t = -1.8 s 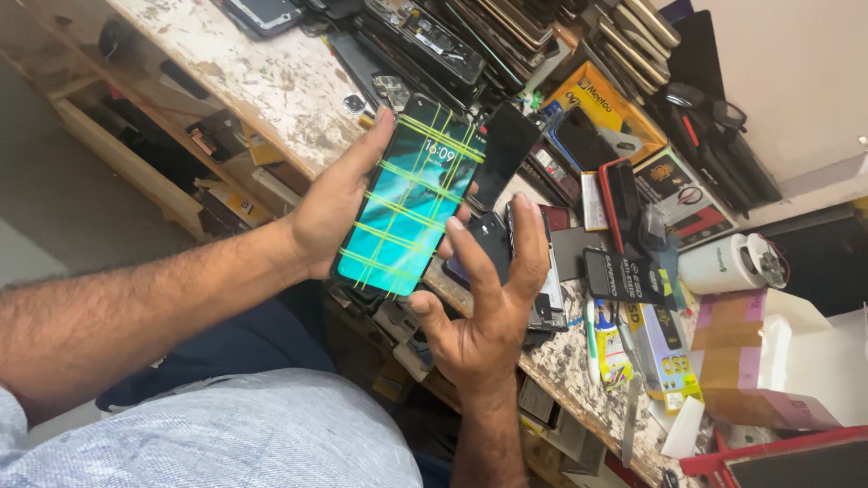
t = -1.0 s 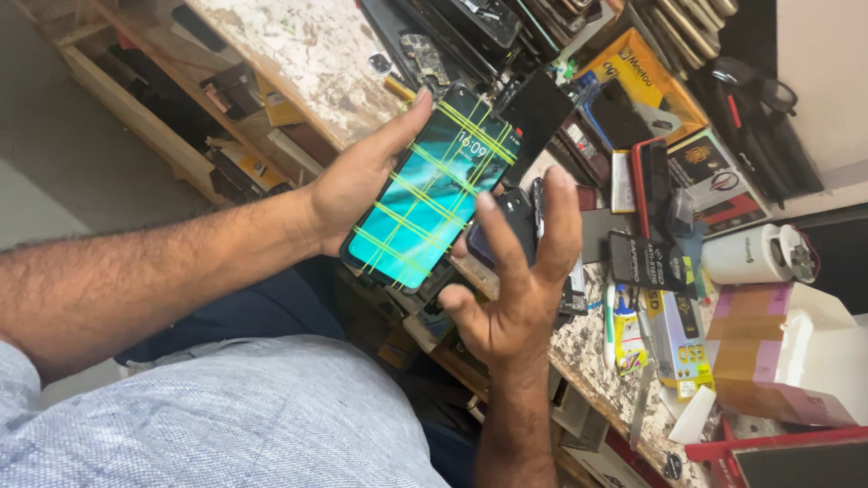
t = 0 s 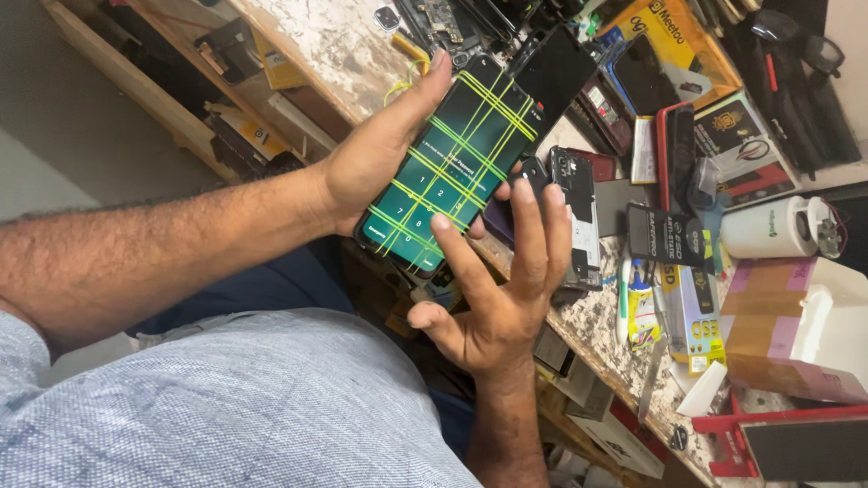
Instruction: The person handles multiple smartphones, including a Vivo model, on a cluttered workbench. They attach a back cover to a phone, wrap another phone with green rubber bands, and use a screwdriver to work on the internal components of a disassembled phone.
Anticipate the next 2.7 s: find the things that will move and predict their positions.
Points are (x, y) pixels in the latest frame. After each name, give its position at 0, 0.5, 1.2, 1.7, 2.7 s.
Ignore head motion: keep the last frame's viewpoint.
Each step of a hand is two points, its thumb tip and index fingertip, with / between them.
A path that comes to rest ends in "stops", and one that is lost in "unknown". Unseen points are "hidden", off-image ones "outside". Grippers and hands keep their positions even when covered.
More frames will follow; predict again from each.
smartphone wrapped in green rubber bands: (449, 168) (448, 168) (446, 163) (445, 158) (446, 128)
left hand: (443, 49)/(531, 121) (441, 52)/(527, 123) (440, 37)/(529, 117) (437, 33)/(530, 115) outside/(541, 90)
right hand: (409, 315)/(441, 220) (406, 300)/(432, 215) (401, 290)/(429, 212) (414, 293)/(444, 212) (439, 296)/(479, 216)

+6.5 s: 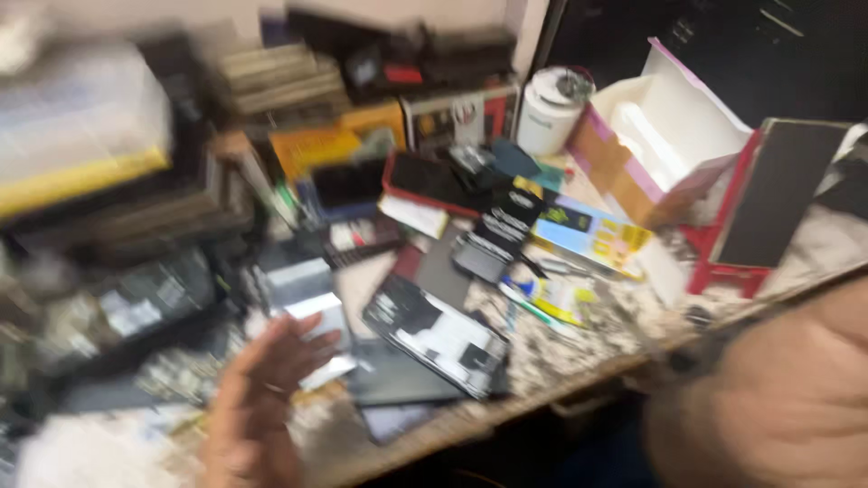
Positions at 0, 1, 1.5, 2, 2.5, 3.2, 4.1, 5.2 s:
disassembled phone with exposed battery: (437, 336) (431, 327) (342, 412) (373, 435) (397, 425) (404, 426) (408, 425) (418, 421)
silver precision screwdriver: hidden (564, 273) (564, 273) (563, 263) (557, 320) (475, 380) (471, 371) (482, 397)
left hand: (242, 391)/(282, 308) (410, 443)/(405, 410) (304, 411)/(356, 344) (275, 398)/(401, 361) (316, 374)/(419, 351) (330, 379)/(426, 356) (335, 375)/(428, 353) (336, 373)/(434, 347)
right hand: outside (447, 370)/(447, 293) (484, 364)/(483, 338) (572, 272)/(582, 256) (564, 321)/(565, 297) (490, 384)/(485, 363) (476, 367)/(461, 338) (491, 403)/(486, 385)

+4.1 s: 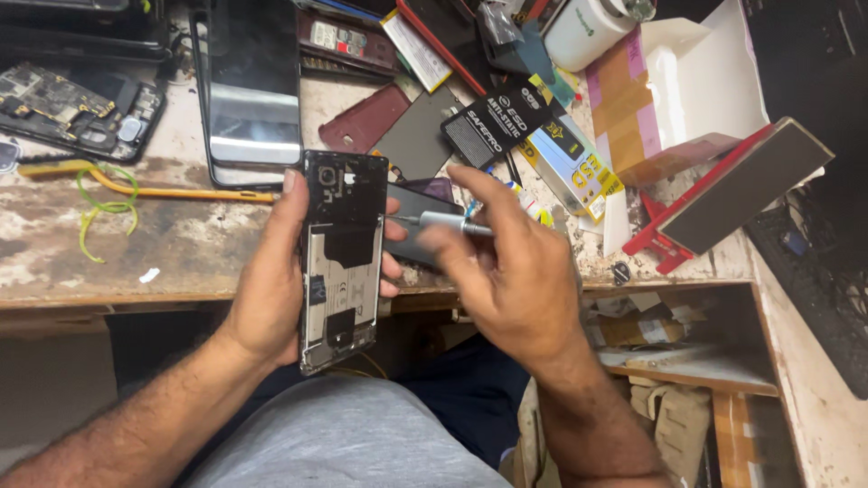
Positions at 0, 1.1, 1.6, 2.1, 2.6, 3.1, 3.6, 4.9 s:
disassembled phone with exposed battery: (342, 260) (353, 262) (356, 272) (363, 271) (364, 273) (362, 269) (362, 264) (368, 262)
silver precision screwdriver: (442, 222) (438, 254) (449, 239) (431, 252) (421, 252) (425, 252) (427, 249) (433, 242)
left hand: (284, 174)/(389, 199) (285, 175)/(395, 197) (295, 188)/(395, 208) (307, 185)/(405, 205) (322, 194)/(415, 227) (313, 186)/(402, 213) (311, 186)/(403, 209) (324, 179)/(413, 201)
right hand: (445, 223)/(445, 187) (441, 264)/(446, 244) (447, 245)/(451, 227) (441, 261)/(442, 242) (429, 278)/(424, 258) (439, 278)/(433, 235) (434, 274)/(431, 232) (429, 256)/(430, 224)

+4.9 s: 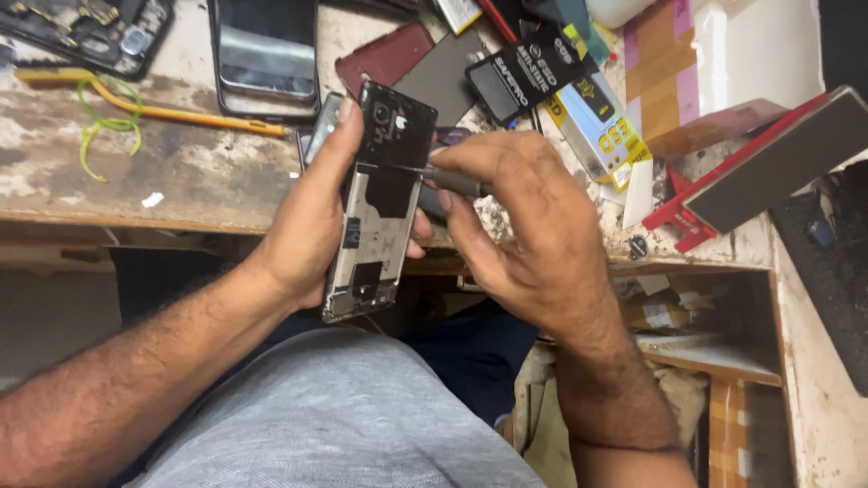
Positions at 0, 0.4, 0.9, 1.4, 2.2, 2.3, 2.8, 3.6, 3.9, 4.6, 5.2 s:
disassembled phone with exposed battery: (380, 203) (380, 201) (371, 195) (364, 199) (392, 223) (391, 223) (388, 224) (391, 221) (386, 227) (389, 250) (411, 256)
silver precision screwdriver: (452, 179) (452, 178) (450, 173) (482, 172) (455, 205) (447, 204) (432, 204) (443, 187) (496, 164) (453, 149) (466, 138)
left hand: (339, 106)/(431, 145) (335, 106)/(426, 137) (319, 96)/(421, 130) (304, 95)/(410, 133) (357, 125)/(447, 179) (356, 124)/(442, 181) (349, 126)/(436, 182) (325, 107)/(449, 168) (325, 105)/(460, 159) (374, 164)/(447, 199) (410, 174)/(459, 235)
right hand: (446, 196)/(451, 159) (472, 174)/(471, 145) (452, 185)/(479, 131) (497, 189)/(499, 171) (457, 216)/(466, 197) (448, 217)/(457, 195) (437, 207)/(447, 183) (444, 198)/(454, 168) (507, 169)/(519, 144) (408, 227)/(448, 151) (432, 217)/(474, 119)

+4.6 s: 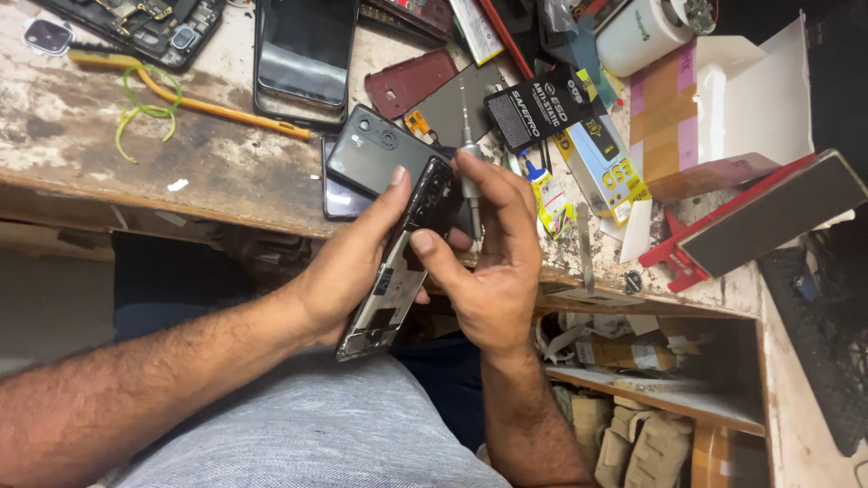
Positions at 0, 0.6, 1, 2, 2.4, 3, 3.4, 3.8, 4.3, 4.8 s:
disassembled phone with exposed battery: (397, 260) (418, 268) (423, 272) (421, 270) (412, 259) (392, 246) (379, 223) (390, 235) stops
silver precision screwdriver: (469, 169) (483, 161) (487, 163) (481, 166) (534, 176) (567, 208) (518, 232) (464, 217) (450, 210) (435, 200)
left hand: (393, 176)/(456, 218) (425, 190)/(465, 253) (436, 195)/(479, 246) (431, 189)/(478, 250) (398, 167)/(480, 227) (370, 144)/(456, 185) (342, 120)/(436, 159) (362, 137)/(443, 180) stops
right hand: (419, 239)/(465, 171) (443, 232)/(491, 145) (448, 243)/(497, 152) (434, 237)/(487, 149) (513, 201)/(548, 161) (563, 213)/(577, 188) (507, 242)/(562, 221) (457, 237)/(503, 212) (441, 229)/(476, 200) (439, 202)/(449, 173)

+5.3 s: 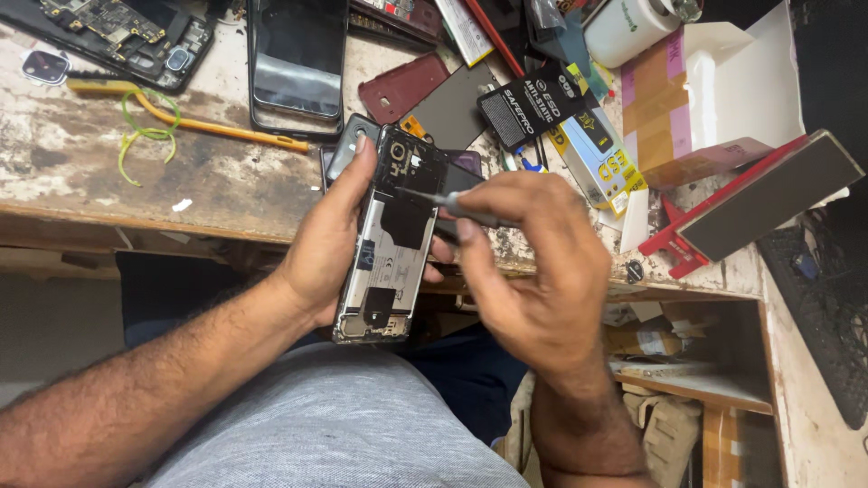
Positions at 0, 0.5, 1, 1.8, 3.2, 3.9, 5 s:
disassembled phone with exposed battery: (391, 236) (403, 246) (405, 254) (404, 254) (403, 245) (403, 247) (398, 239)
silver precision screwdriver: (464, 207) (487, 208) (466, 202) (459, 199) (472, 201) (468, 196) (476, 188)
left hand: (358, 140)/(445, 180) (373, 150)/(461, 191) (384, 157)/(465, 191) (384, 161)/(456, 174) (375, 146)/(463, 190) (378, 155)/(458, 190) (376, 147)/(451, 186)
right hand: (470, 220)/(475, 198) (489, 220)/(494, 200) (472, 219)/(483, 200) (470, 192)/(470, 160) (486, 211)/(487, 196) (469, 211)/(477, 192) (479, 198)/(485, 166)

